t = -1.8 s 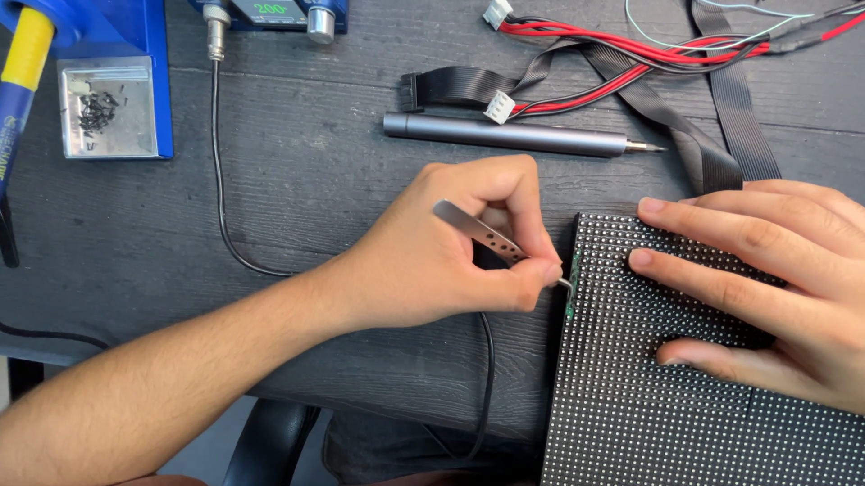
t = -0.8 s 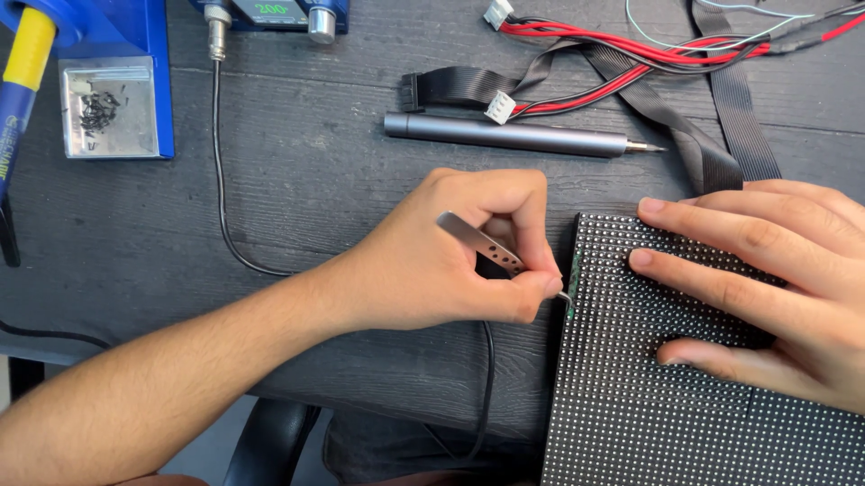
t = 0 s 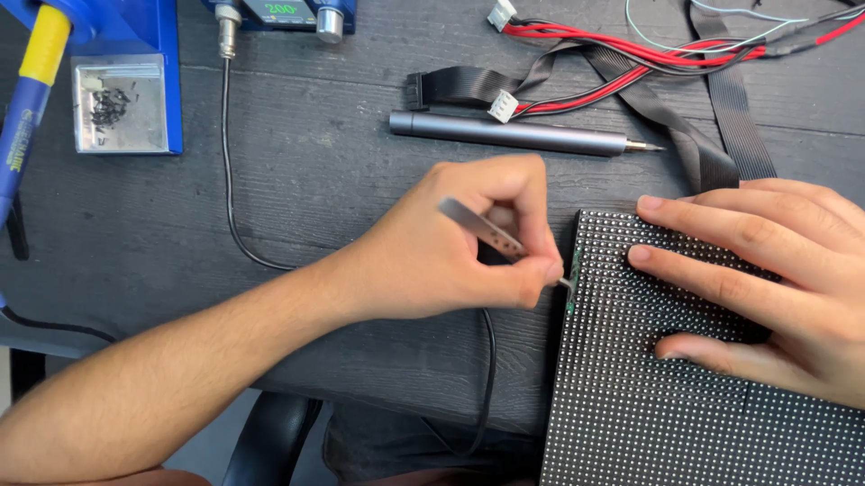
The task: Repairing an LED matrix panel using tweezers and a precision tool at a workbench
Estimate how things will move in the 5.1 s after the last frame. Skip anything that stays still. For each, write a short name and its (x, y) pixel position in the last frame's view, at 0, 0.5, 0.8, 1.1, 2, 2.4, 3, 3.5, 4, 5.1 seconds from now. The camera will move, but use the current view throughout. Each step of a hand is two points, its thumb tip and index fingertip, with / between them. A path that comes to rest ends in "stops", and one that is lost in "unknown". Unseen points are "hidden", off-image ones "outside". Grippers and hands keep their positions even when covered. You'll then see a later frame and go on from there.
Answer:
silver perforated curved tweezers: (503, 242) (543, 180) (486, 221) stops
gray pen-shaped precision screwdriver: (523, 135) (523, 135) (523, 135) (545, 145) (599, 189) (512, 172) (476, 208) (481, 211) stops
left hand: (557, 267)/(537, 248) (522, 194)/(515, 167) (499, 222)/(488, 195) (500, 184)/(479, 151) (550, 179)/(515, 132) (465, 136)/(435, 94) (458, 144)/(443, 64) (478, 159)/(467, 72) (477, 162)/(463, 72) (485, 160)/(478, 72)
right hand: (662, 356)/(637, 255) (673, 368)/(650, 269) (684, 370)/(657, 274) (688, 380)/(662, 284) (710, 342)/(700, 249) (740, 289)/(722, 278) (675, 320)/(684, 220) (660, 335)/(663, 225) stops

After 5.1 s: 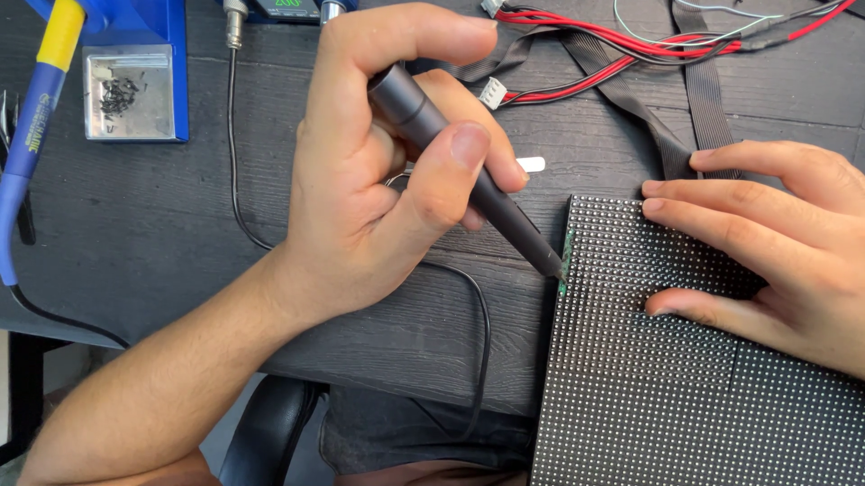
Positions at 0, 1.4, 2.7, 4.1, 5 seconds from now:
gray pen-shaped precision screwdriver: (477, 185) (594, 154) (573, 177) (534, 195) (492, 224)
left hand: (476, 126)/(470, 47) (629, 182)/outside (600, 259)/outside (568, 268)/(576, 62) (537, 306)/(523, 153)

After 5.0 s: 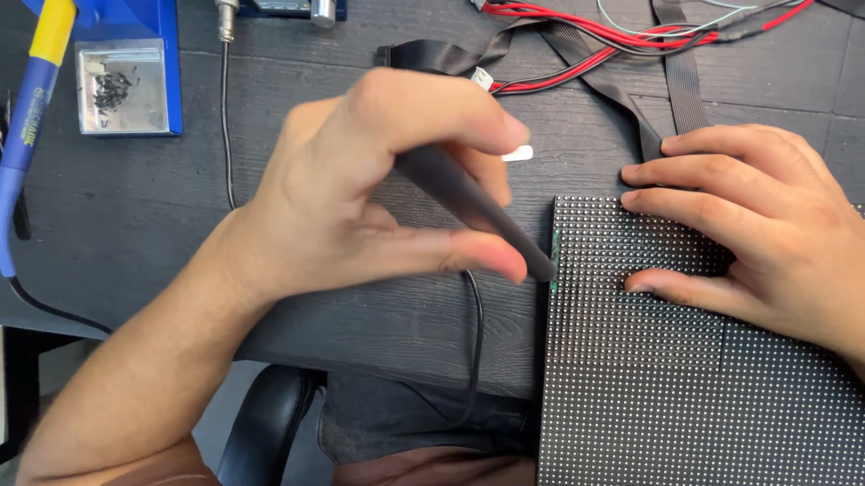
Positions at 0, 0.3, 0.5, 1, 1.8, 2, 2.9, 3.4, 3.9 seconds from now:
gray pen-shaped precision screwdriver: (473, 205) (491, 271) (481, 269) (527, 292) (460, 351) (473, 343) (521, 388) (569, 414) (630, 457)
left hand: (518, 283)/(500, 135) (514, 305)/(552, 227) (511, 315)/(520, 236) (519, 318)/(488, 291) (483, 364)/(506, 346) (468, 352)/(504, 334) (483, 458)/(493, 421) (560, 460)/(558, 438) outside/(626, 464)
right hand: (629, 286)/(629, 204) (629, 285)/(631, 202) (628, 286)/(631, 205) (628, 289)/(632, 206) (626, 289)/(634, 206) (630, 290)/(637, 206) (637, 297)/(640, 209) (643, 309)/(633, 217) (646, 315)/(638, 225)

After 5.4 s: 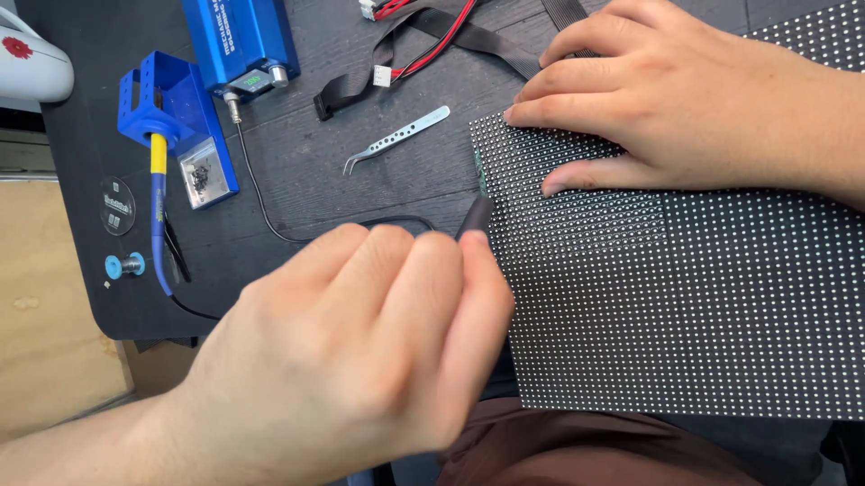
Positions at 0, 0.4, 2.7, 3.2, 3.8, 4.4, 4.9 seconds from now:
gray pen-shaped precision screwdriver: (472, 223) hidden hidden hidden (357, 138) (288, 134) (313, 124)
left hand: (470, 249)/(454, 273) (467, 208)/(466, 223) (469, 70)/(475, 72) outside (365, 108)/(362, 111) (283, 116)/(286, 80) (316, 105)/(326, 105)

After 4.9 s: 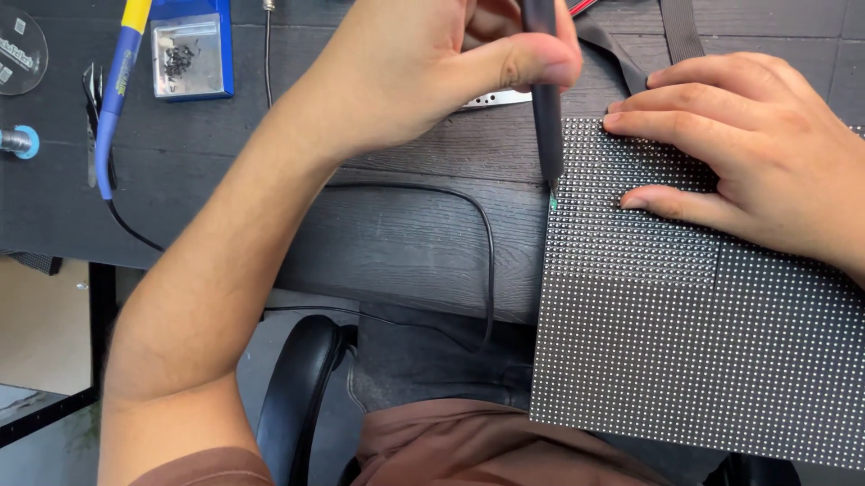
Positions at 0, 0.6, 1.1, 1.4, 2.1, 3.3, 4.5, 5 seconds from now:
gray pen-shaped precision screwdriver: (543, 74) (420, 200) (472, 213) (506, 221) (533, 256) (578, 303) outside (837, 201)
left hand: (577, 56)/(568, 59) (465, 233)/(275, 138) (596, 200)/(498, 192) (544, 231)/(481, 235) (568, 292)/(538, 312) (561, 323)/(606, 338) (812, 193)/outside (781, 180)/outside
right hand: (628, 207)/(615, 122) (636, 203)/(618, 118) (636, 198)/(620, 117) (634, 203)/(621, 118) (638, 201)/(625, 116) (652, 200)/(637, 117) unknown

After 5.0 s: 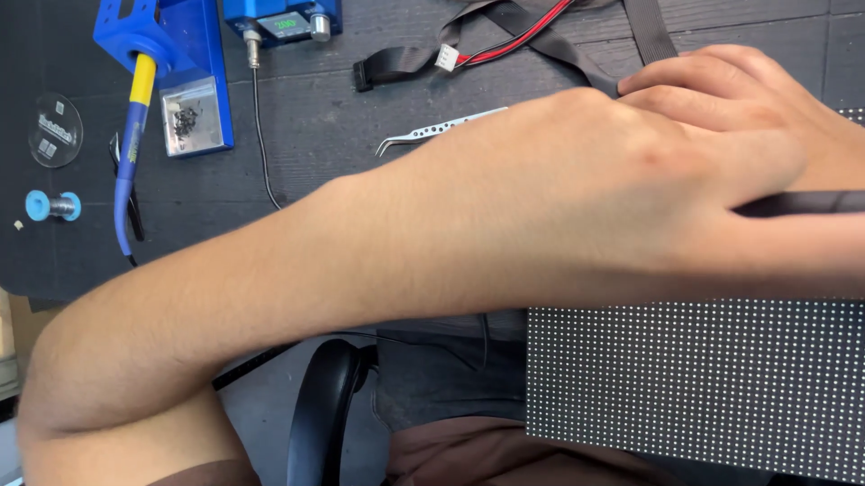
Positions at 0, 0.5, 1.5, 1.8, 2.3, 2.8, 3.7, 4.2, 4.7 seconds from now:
gray pen-shaped precision screwdriver: (784, 204) (675, 164) (487, 97) (477, 153) (445, 142) (407, 221) (543, 257) (545, 268) (545, 269)
left hand: (725, 185)/(834, 241) (685, 162)/(706, 155) (523, 162)/outside (520, 206)/(510, 84) (481, 185)/(424, 48) (477, 244)/(315, 201) (573, 342)/(546, 325) (581, 362)/(555, 330) (582, 366)/(560, 330)

